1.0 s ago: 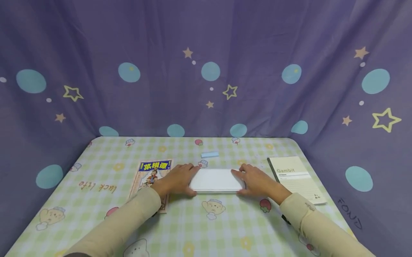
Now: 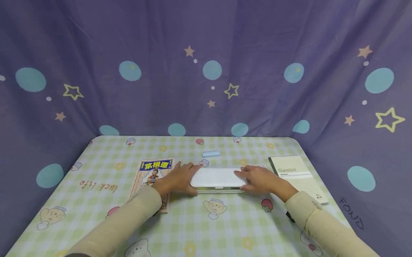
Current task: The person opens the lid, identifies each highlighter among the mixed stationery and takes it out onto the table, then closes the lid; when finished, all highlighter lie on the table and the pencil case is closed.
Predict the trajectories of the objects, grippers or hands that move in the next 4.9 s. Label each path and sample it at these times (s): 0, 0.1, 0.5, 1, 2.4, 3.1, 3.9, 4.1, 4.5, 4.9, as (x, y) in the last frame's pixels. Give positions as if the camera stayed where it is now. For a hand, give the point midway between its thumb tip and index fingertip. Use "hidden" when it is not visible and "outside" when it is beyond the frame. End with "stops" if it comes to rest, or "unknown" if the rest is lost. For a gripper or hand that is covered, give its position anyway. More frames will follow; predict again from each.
white hinged pencil case: (219, 180) (219, 180) (218, 179) (219, 178) (218, 172) stops
right hand: (233, 181) (233, 180) (234, 176) (235, 165) (232, 151) (233, 152) (225, 164) (223, 167) (222, 172) (221, 173)

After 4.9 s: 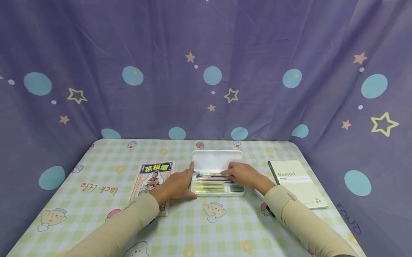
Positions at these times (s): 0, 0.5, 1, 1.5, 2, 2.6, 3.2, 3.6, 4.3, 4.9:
yellow highlighter: (214, 175) (215, 174) (215, 175) (220, 173) (228, 171) (244, 170) (255, 171) (256, 173) (257, 174) (260, 174)
right hand: (220, 175) (219, 175) (219, 176) (225, 174) (234, 172) (248, 171) (258, 171) (261, 173) (261, 174) (258, 170)

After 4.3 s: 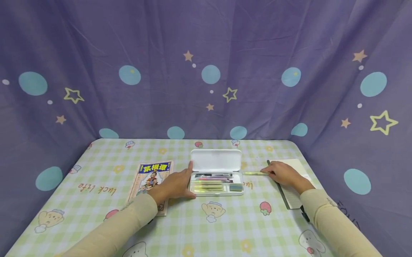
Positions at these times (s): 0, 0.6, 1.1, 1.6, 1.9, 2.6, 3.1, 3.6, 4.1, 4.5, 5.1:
pink highlighter: (214, 178) (214, 178) (214, 178) (214, 178) (214, 178) (213, 178) (213, 178) (213, 176) (219, 172) (230, 170) (246, 171)
right hand: (260, 173) (257, 169) (242, 170) (230, 173) (223, 175) (215, 179) (215, 179) (217, 176) (224, 173) (234, 172) (248, 173)

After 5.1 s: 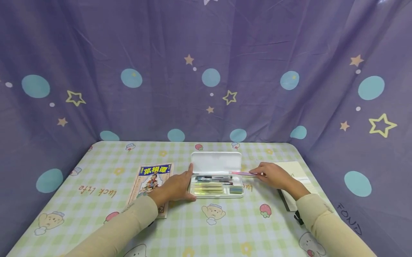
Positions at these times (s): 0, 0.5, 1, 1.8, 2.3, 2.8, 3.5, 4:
pink highlighter: (246, 173) (255, 176) (256, 178) stops
right hand: (248, 175) (258, 177) (260, 178) (261, 179) (262, 177) (261, 176) (242, 174) (228, 178)

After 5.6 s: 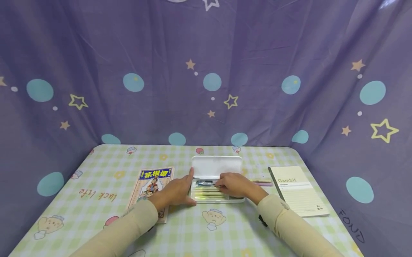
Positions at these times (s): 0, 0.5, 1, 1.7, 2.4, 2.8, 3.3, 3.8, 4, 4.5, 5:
yellow highlighter: (209, 188) (216, 185) (228, 182) (249, 180) (257, 186) (257, 186) (258, 186) (258, 186) (261, 187) stops
right hand: (213, 189) (221, 185) (233, 182) (255, 182) (263, 186) (263, 186) (263, 186) (263, 186) (260, 185) (245, 183) (233, 184)

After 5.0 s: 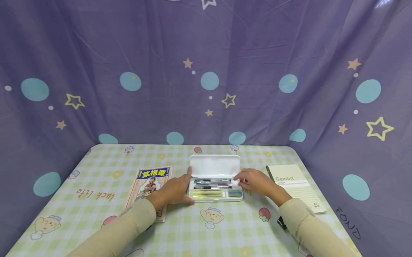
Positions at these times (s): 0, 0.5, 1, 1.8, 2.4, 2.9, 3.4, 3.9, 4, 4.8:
yellow highlighter: (207, 192) (207, 192) (207, 192) (207, 192) (211, 188) (221, 181) (233, 178) (244, 176) (246, 177) (254, 176)
right hand: (231, 182) (216, 189) (210, 193) (209, 194) (215, 188) (227, 182) (237, 179) (249, 178) (251, 178) (259, 177)

